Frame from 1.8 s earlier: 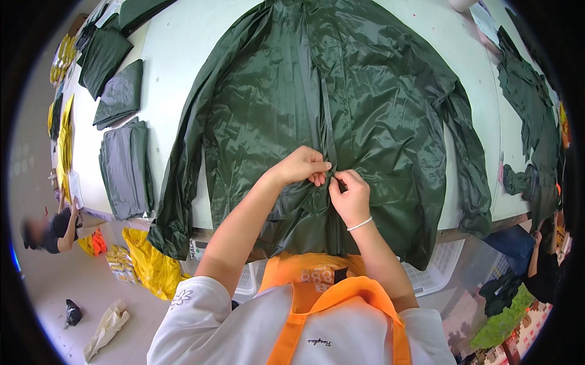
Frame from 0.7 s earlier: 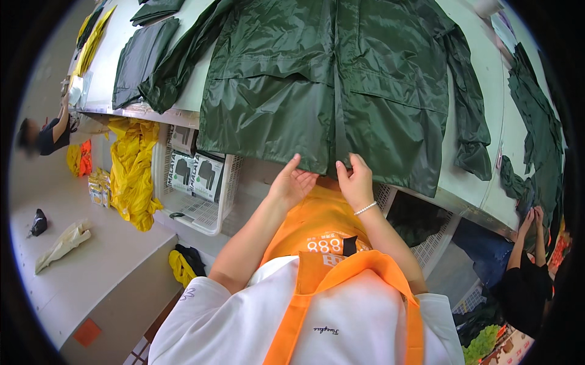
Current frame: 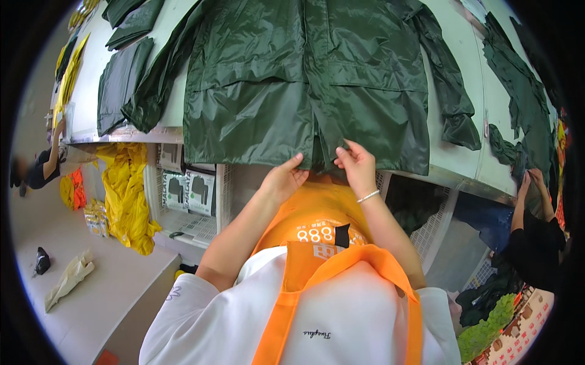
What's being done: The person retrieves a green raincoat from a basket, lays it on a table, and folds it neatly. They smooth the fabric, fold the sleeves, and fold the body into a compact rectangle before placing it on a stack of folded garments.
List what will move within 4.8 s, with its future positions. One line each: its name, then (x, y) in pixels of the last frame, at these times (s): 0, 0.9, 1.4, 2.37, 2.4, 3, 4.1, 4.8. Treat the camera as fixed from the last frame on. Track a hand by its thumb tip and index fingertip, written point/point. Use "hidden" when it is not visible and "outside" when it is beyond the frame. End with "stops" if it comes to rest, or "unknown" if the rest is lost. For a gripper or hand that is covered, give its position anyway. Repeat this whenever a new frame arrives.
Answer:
green raincoat jacket: (309, 78) (313, 58) (276, 59) (303, 199) (306, 206) (414, 124) (309, 89) (313, 84)
left hand: (298, 154)/(302, 157) (293, 156)/(295, 157) (298, 56)/(265, 47) outside outside (189, 219)/(189, 198) (137, 51)/(136, 51) outside
right hand: (339, 148)/(337, 146) (338, 145)/(330, 131) (393, 33)/(401, 25) (435, 155)/(437, 143) (449, 171)/(451, 160) unknown

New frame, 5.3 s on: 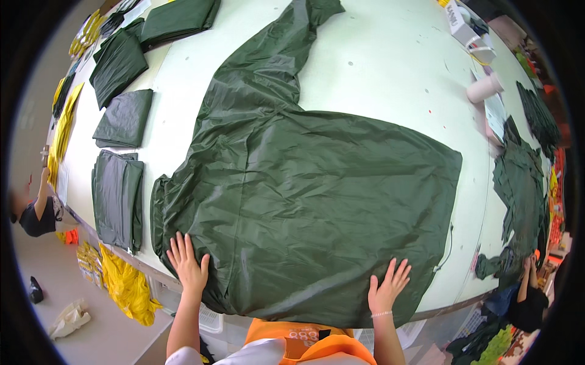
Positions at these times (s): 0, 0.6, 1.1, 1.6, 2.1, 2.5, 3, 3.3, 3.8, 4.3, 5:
green raincoat jacket: (306, 210) (322, 182) (329, 188) (337, 195) (343, 206) (343, 206) (343, 206) (335, 201) (323, 193) (309, 189) (297, 185)
small thread snips: (475, 259) (475, 259) (475, 259) (475, 259) (475, 259) (473, 244) (447, 263) (451, 259) (456, 256) (453, 243) (453, 238)
left hand: (207, 254)/(185, 234) (219, 211)/(197, 186) (210, 264)/(199, 248) (221, 293)/(210, 288) (212, 275)/(198, 265) (433, 260)/(448, 245) (433, 247)/(439, 241) (435, 230)/(437, 228) (437, 230)/(438, 228) (439, 221)/(437, 216) (443, 220)/(439, 220)
right hand: (373, 276)/(395, 258) (423, 257)/(441, 251) (423, 303)/(429, 300) (371, 298)/(387, 282) (415, 283)/(415, 280) (468, 249)/(473, 246) (439, 263)/(443, 260) (442, 260)/(446, 256) (446, 255)/(449, 252) (442, 243)/(447, 240) (441, 238)/(446, 236)

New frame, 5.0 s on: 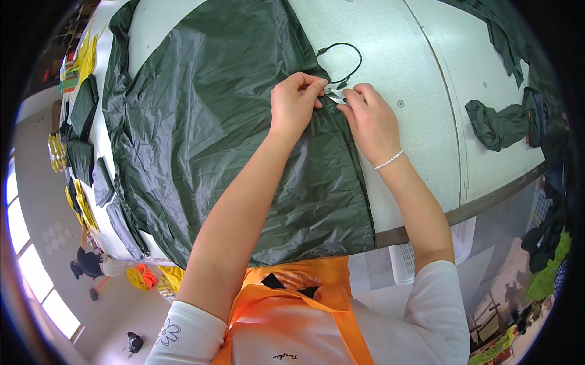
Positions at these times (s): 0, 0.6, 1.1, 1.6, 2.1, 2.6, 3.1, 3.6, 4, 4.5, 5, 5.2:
green raincoat jacket: (229, 137) (244, 132) (244, 132) (245, 136) (245, 157) (226, 121) (227, 129) (223, 140) (188, 168) (174, 174) (207, 147) (210, 144)
small thread snips: (338, 98) (393, 74) (457, 92) stops
left hand: (323, 82)/(321, 86) (287, 179)/(282, 177) (204, 274)/(209, 278) (180, 263)/(186, 255) (178, 276)/(186, 269) (153, 229)/(151, 225) (165, 228)/(162, 231) (167, 231)/(164, 233) (169, 234)/(167, 236) (161, 233)/(145, 225) (199, 188)/(179, 168) (198, 188)/(178, 168)
right hand: (342, 108)/(349, 100) (396, 82)/(402, 74) (398, 157)/(415, 166) (411, 214)/(417, 210) (413, 232)/(409, 229) (398, 99)/(398, 103) (405, 125)/(412, 126) (218, 269)/(222, 249) (245, 227)/(246, 206) (325, 148)/(349, 133) (395, 144)/(397, 145) (371, 155)/(370, 150)

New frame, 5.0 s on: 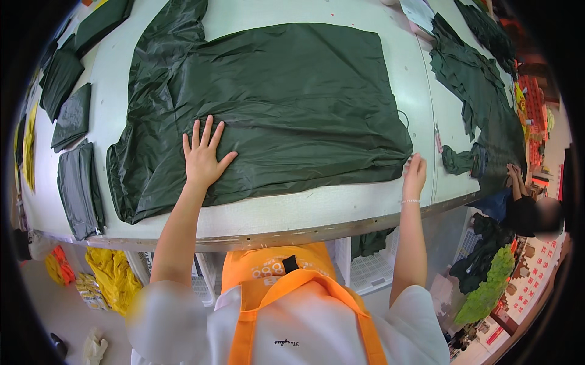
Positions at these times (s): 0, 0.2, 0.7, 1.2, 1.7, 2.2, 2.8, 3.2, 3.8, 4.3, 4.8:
green raincoat jacket: (270, 114) (272, 113) (272, 112) (270, 112) (236, 115) (240, 120) (245, 167) (237, 182) (214, 182) (220, 188) (260, 189)
right hand: (411, 156)/(408, 157) (395, 160)/(391, 158) (399, 137)/(392, 136) (413, 146)/(417, 137) (334, 63)/(328, 47) (340, 46)/(332, 30) (345, 190)/(341, 169) (305, 150)/(328, 159) (187, 60)/(201, 49) (512, 221)/(510, 219) (456, 192)/(454, 191)

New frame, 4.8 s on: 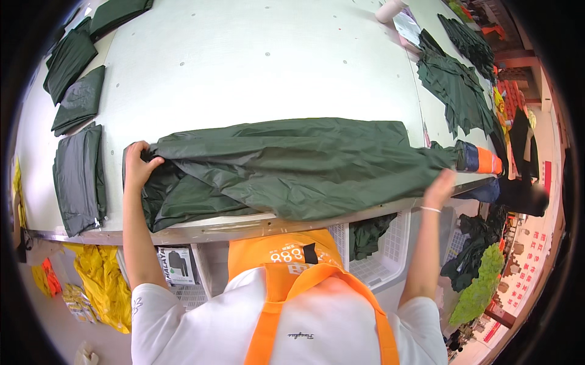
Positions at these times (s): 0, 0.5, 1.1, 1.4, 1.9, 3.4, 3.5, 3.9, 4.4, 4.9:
green raincoat jacket: (288, 169) (295, 165) (297, 164) (291, 165) (245, 164) (218, 177) (214, 177) (173, 168) (172, 180) (154, 197)
folded green rain pants: (80, 100) (80, 100) (80, 100) (80, 100) (80, 100) (80, 100) (80, 100) (80, 100) (77, 109) (104, 106)
left hand: (160, 157)/(145, 145) (221, 166)/(194, 144) (323, 180)/(326, 145) (339, 187)/(341, 155) (267, 135)/(281, 143) (174, 159)/(152, 154) (171, 159)/(146, 152) (235, 166)/(220, 123) (239, 156)/(238, 125) (228, 147)/(229, 128)
right hand: (448, 171)/(446, 173) (386, 154)/(391, 162) (382, 161)/(401, 157) (391, 159)/(390, 161) (281, 161)/(294, 156) (266, 141)/(263, 118) (265, 142)/(262, 119) (249, 136)/(246, 113) (103, 92)/(117, 85) (159, 115)/(162, 106)

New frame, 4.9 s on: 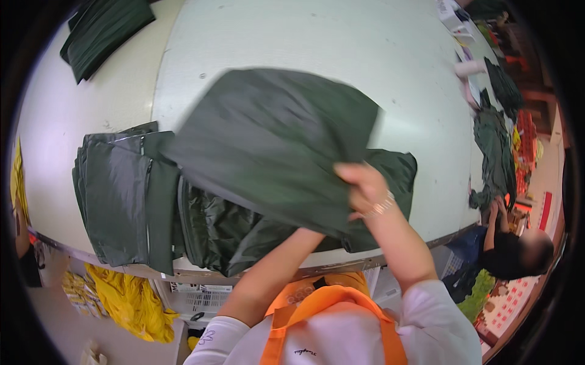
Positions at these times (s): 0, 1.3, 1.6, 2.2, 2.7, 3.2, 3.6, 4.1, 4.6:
green raincoat jacket: (251, 233) (269, 200) (335, 238) (377, 188) (389, 223) (406, 227) (400, 222) (403, 221) (394, 216)
folded green rain pants: (279, 146) (382, 224) (390, 221) hidden hidden hidden hidden hidden hidden
left hand: (360, 196)/(358, 174) (208, 246)/(207, 237) (346, 276)/(332, 266) (373, 233)/(382, 227) (385, 254)/(390, 237) (405, 240)/(405, 219) (400, 245)/(400, 225) (381, 236)/(356, 228) (382, 244)/(350, 234)
right hand: (338, 171)/(316, 145) (361, 230)/(360, 209) (359, 225)/(359, 204) (414, 179)/(414, 166) (414, 237)/(422, 224) (423, 226)/(421, 217) (402, 206)/(423, 185) (430, 204)/(429, 200) (419, 204)/(421, 200)

